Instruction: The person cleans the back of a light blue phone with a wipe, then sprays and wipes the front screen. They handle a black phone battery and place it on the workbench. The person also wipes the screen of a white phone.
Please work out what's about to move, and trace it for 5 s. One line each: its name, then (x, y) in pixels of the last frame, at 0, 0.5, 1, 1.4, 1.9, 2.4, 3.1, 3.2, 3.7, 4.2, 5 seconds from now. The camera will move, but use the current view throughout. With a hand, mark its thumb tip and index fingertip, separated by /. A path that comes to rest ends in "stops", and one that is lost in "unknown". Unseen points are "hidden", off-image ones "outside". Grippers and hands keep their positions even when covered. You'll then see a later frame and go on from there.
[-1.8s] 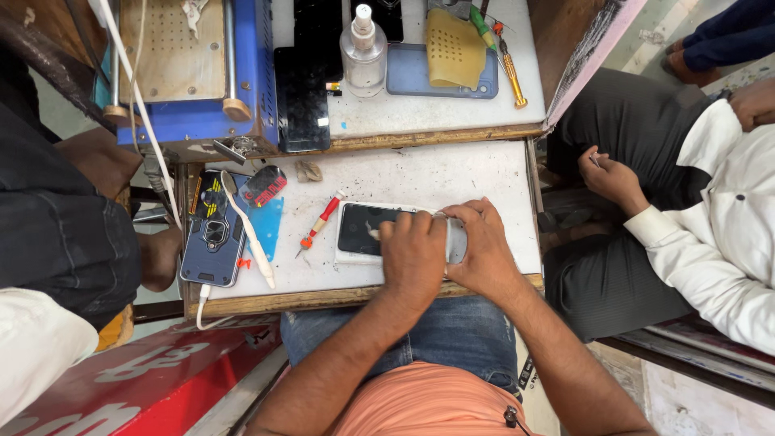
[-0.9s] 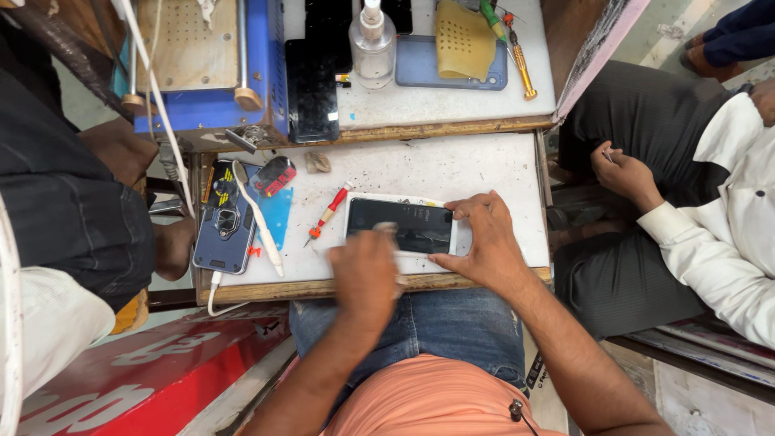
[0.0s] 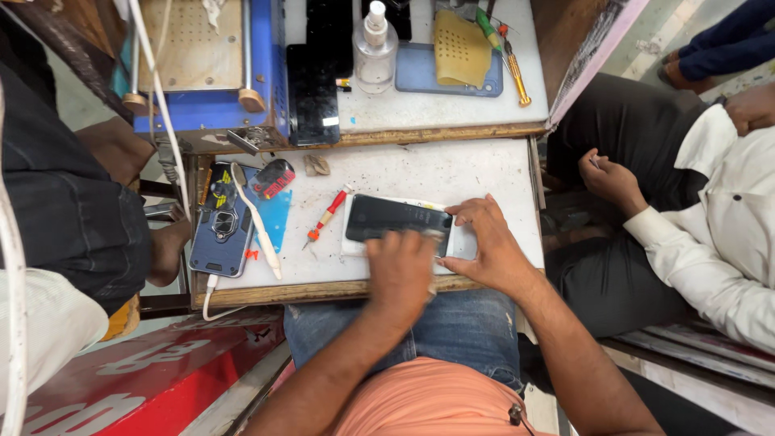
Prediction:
stained wiping cloth: (431, 258) (428, 259) (407, 241) (414, 268) (423, 305) (432, 344) (485, 318) (488, 315) (476, 331) (456, 288) (454, 272)
black and gold screen protector: hidden hidden hidden (498, 225) (498, 225) (498, 225) (503, 249) (504, 250) (500, 259) (436, 225) (411, 216)
left hand: (420, 258)/(424, 241) (419, 252)/(420, 242) (401, 250)/(403, 244) (426, 261)/(425, 251) (423, 259)/(425, 244) (431, 333)/(435, 323) (466, 310)/(469, 246) (469, 304)/(475, 246) (460, 288)/(463, 250) (404, 275)/(396, 227) (371, 251)/(371, 194)
right hand: (444, 263)/(459, 224) (442, 264)/(457, 226) (439, 267)/(457, 229) (437, 270)/(444, 227) (436, 271)/(440, 226) (466, 272)/(471, 233) (502, 290)/(496, 288) (517, 289)/(510, 285) (486, 289)/(478, 280) (448, 279)/(463, 249) (444, 261)/(451, 210)

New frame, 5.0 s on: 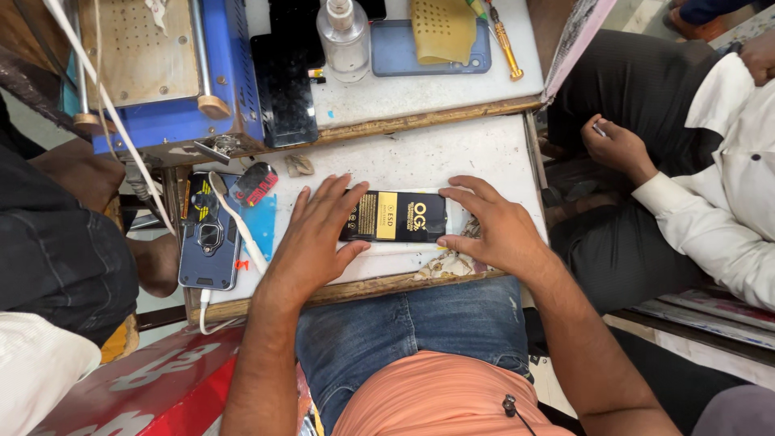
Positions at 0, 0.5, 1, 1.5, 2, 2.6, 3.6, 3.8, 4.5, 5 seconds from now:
stained wiping cloth: (453, 258) (456, 259) (454, 259) (456, 261) (460, 257) (466, 258) (465, 257) (466, 257) (467, 252) (516, 267)
black and gold screen protector: (392, 217) (382, 220) (389, 219) (390, 218) (386, 220) (392, 219) (389, 221) (389, 221) (383, 233) (460, 249)
left hand: (365, 244)/(359, 186) (351, 244)/(335, 227) (351, 245)/(338, 230) (349, 246)/(338, 232) (353, 246)/(341, 233) (350, 242)/(340, 231) (353, 243)/(342, 230) (354, 243)/(341, 230) (348, 238)/(325, 209) (390, 268)/(396, 251)
right hand: (441, 247)/(445, 193) (447, 247)/(447, 193) (449, 248)/(448, 194) (447, 252)/(449, 194) (449, 251)/(450, 188) (455, 249)/(453, 179) (451, 246)/(451, 187) (453, 245)/(452, 188) (469, 213)/(465, 178) (515, 215)/(502, 191)

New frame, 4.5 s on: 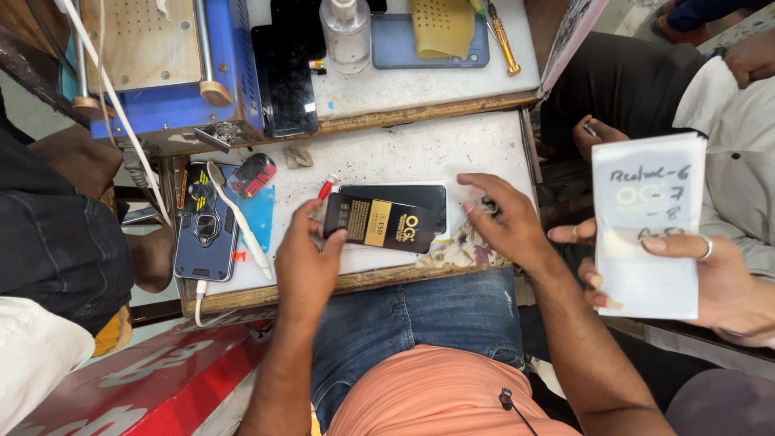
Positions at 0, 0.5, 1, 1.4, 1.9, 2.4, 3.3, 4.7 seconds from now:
stained wiping cloth: (463, 248) (510, 264) (489, 262) (471, 261) (422, 293) (406, 283) outside (298, 112)
black and gold screen protector: (381, 224) (454, 234) (504, 251) hidden hidden hidden hidden hidden
left hand: (344, 234)/(321, 205) (386, 263)/(392, 246) (442, 293)/(446, 273) (440, 276)/(442, 256) (358, 246)/(344, 215) (397, 266)/(396, 251) outside (269, 76)/(274, 84)
right hand: (464, 209)/(461, 176) (509, 213)/(497, 189) (502, 217)/(483, 197) (468, 231)/(464, 205) (425, 254)/(421, 235) (413, 266)/(406, 231) (323, 36)/outside (355, 86)/(353, 38)

